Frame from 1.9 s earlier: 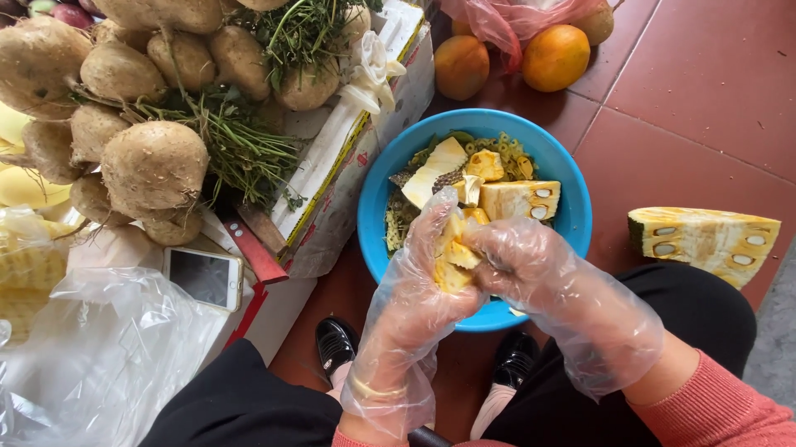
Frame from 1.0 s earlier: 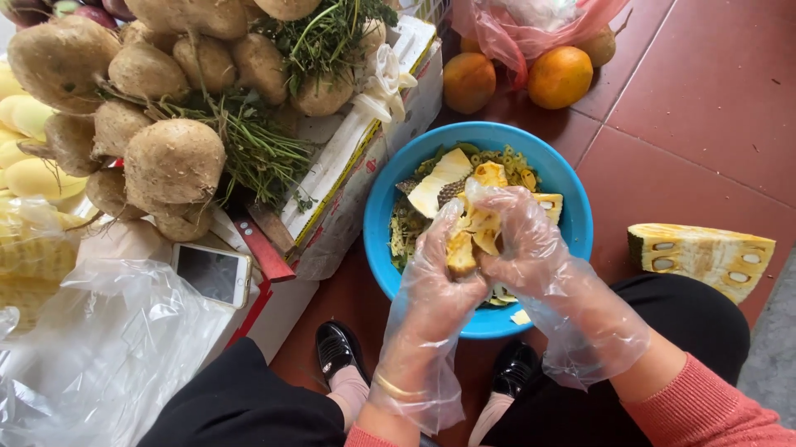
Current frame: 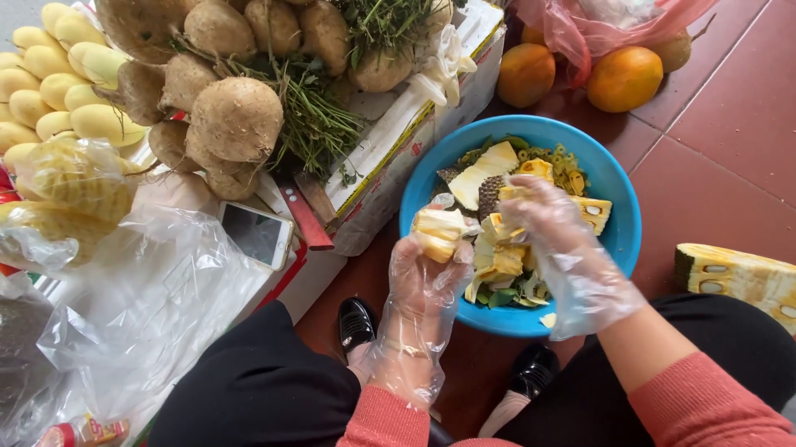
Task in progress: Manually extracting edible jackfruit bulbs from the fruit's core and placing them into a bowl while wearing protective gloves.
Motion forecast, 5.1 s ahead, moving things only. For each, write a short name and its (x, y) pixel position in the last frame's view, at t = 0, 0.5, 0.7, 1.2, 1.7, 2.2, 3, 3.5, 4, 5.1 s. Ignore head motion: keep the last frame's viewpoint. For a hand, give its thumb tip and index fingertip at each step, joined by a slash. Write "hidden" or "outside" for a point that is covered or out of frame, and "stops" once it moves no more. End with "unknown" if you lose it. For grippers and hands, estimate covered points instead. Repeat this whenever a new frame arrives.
small yellow jackfruit bulb: (438, 235) (449, 231) (459, 235) (470, 240) (476, 236) (471, 241) (476, 244) (481, 245) (459, 240) (457, 240)
left hand: (411, 239)/(435, 201) (417, 208)/(447, 199) (424, 201)/(451, 200) (469, 215)/(480, 196) (465, 236)/(474, 212) (435, 223)/(479, 204) (447, 242)/(469, 213) (486, 212)/(480, 205) (486, 267)/(449, 212) (429, 232)/(457, 216)
right hand: (500, 208)/(505, 182) (491, 237)/(491, 232) (487, 243)/(485, 243) (483, 246)/(484, 247) (486, 249)/(485, 247) (493, 253)/(491, 245) (490, 253)/(490, 246) (492, 233)/(500, 245) (510, 229)/(504, 229) (484, 247)/(471, 222)

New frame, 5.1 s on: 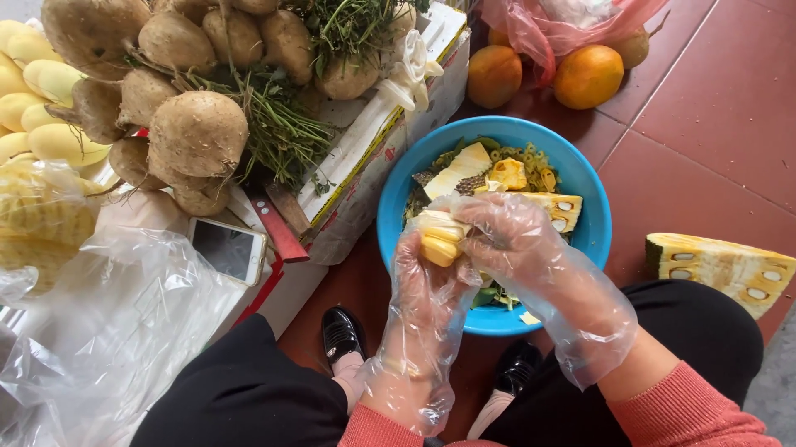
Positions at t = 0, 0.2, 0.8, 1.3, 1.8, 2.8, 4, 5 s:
small yellow jackfruit bulb: (439, 238) (445, 241) (458, 259) (459, 268) (453, 259) (457, 248) (453, 256) (457, 246)
left hand: (411, 231)/(439, 214) (418, 234)/(442, 217) (424, 234)/(451, 234) (438, 245)/(472, 234) (423, 226)/(462, 235) (492, 268)/(466, 228) (477, 290)/(472, 241) (496, 273)/(468, 230)
right hand: (465, 244)/(451, 219) (472, 245)/(455, 223) (481, 244)/(461, 242) (494, 247)/(488, 236) (480, 249)/(475, 222) (480, 249)/(477, 222) (480, 268)/(471, 251) (507, 227)/(505, 224)

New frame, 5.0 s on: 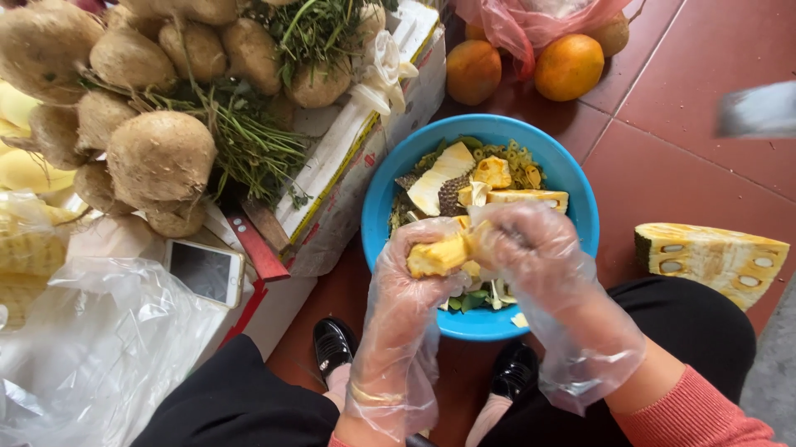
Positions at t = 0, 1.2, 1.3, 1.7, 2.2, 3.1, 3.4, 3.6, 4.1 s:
small yellow jackfruit bulb: (438, 256) (317, 255) (287, 273) outside (188, 307) stops
large yellow jackfruit bulb: (491, 173) (491, 173) (491, 173) (491, 173) (491, 173) (491, 173) (491, 173) (481, 161) (450, 137)
left hand: (478, 281)/(448, 238) (295, 256)/(332, 213) (251, 266)/(303, 233) outside (332, 235)/(322, 218) (308, 246)/(262, 209) (355, 215)/(283, 192) (374, 195)/(310, 190) (411, 205)/(376, 180)
right hand: (488, 233)/(485, 230) (474, 252)/(463, 220) (481, 247)/(476, 221) (490, 241)/(481, 217) (542, 196)/(536, 169) (522, 191)/(522, 193) (523, 155)/(521, 153) (502, 146)/(513, 143) (489, 134)/(487, 121)

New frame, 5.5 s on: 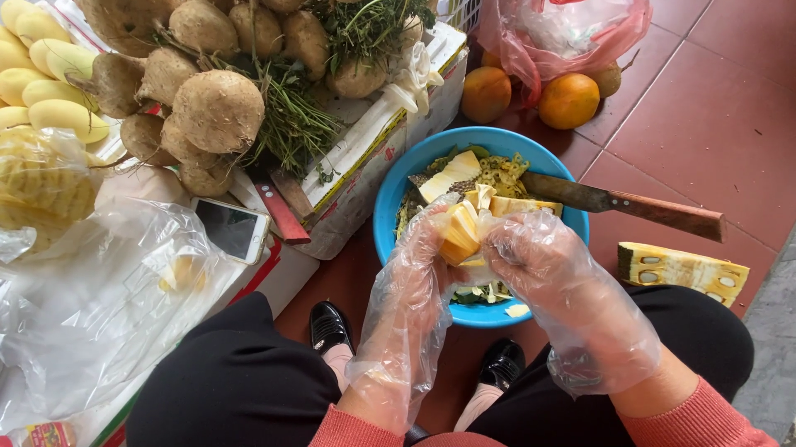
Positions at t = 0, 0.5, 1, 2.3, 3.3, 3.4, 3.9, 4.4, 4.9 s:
large yellow jackfruit bulb: (459, 232) (457, 239) (460, 247) (451, 244) (443, 241) (446, 240) (457, 260) (431, 257) (436, 238)
left hand: (440, 223)/(445, 207) (439, 225)/(448, 213) (451, 240)/(451, 219) (444, 274)/(436, 206) (434, 247)/(432, 215) (442, 248)/(434, 212) (452, 259)/(448, 227) (404, 264)/(437, 206) (412, 238)/(430, 224)
right hand: (483, 250)/(490, 255) (484, 258)/(490, 258) (508, 229)/(519, 239) (525, 229)/(515, 220) (465, 258)/(471, 251) (466, 253)/(471, 249) (500, 217)/(509, 236) (497, 237)/(489, 192) (463, 258)/(461, 241)

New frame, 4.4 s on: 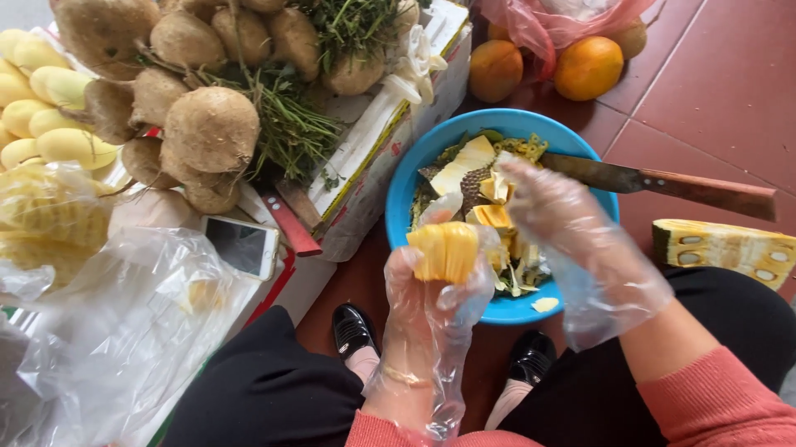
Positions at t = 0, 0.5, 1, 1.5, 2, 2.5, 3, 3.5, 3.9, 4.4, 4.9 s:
large yellow jackfruit bulb: (444, 252) (451, 228) (454, 230) (458, 235) (483, 256) (457, 234) (457, 232) (466, 242) (473, 262) (445, 228) (466, 227)
left hand: (415, 262)/(447, 199) (425, 229)/(444, 213) (453, 232)/(437, 207) (465, 236)/(441, 212) (461, 257)/(485, 217) (441, 235)/(444, 207) (450, 244)/(439, 217) (449, 237)/(438, 215) (451, 258)/(460, 217) (416, 222)/(451, 206) (464, 237)/(465, 203)
right hand: (517, 219)/(506, 172) (480, 248)/(477, 230) (489, 244)/(486, 234) (484, 248)/(489, 244) (516, 233)/(532, 222) (491, 251)/(485, 243) (488, 253)/(500, 257) (512, 226)/(515, 232) (511, 214)/(521, 217) (484, 253)/(481, 237) (497, 236)/(491, 223)

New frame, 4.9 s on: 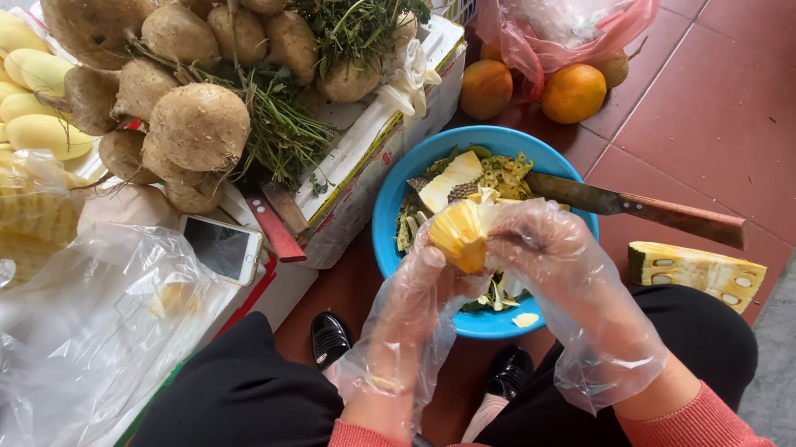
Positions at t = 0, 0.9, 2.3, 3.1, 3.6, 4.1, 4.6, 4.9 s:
large yellow jackfruit bulb: (458, 236) (454, 237) (460, 245) (469, 274) (461, 259) (448, 253) (463, 259) (469, 263)
left hand: (457, 246)/(457, 212) (468, 273)/(448, 222) (486, 283)/(454, 224) (477, 313)/(458, 212) (462, 297)/(440, 202) (418, 269)/(479, 236) (461, 286)/(469, 234) (478, 289)/(486, 228)
right hand: (489, 246)/(483, 232) (491, 259)/(489, 252) (496, 264)/(493, 261) (507, 219)/(527, 241) (495, 263)/(480, 249) (555, 206)/(551, 196) (507, 248)/(489, 235) (495, 263)/(480, 246)

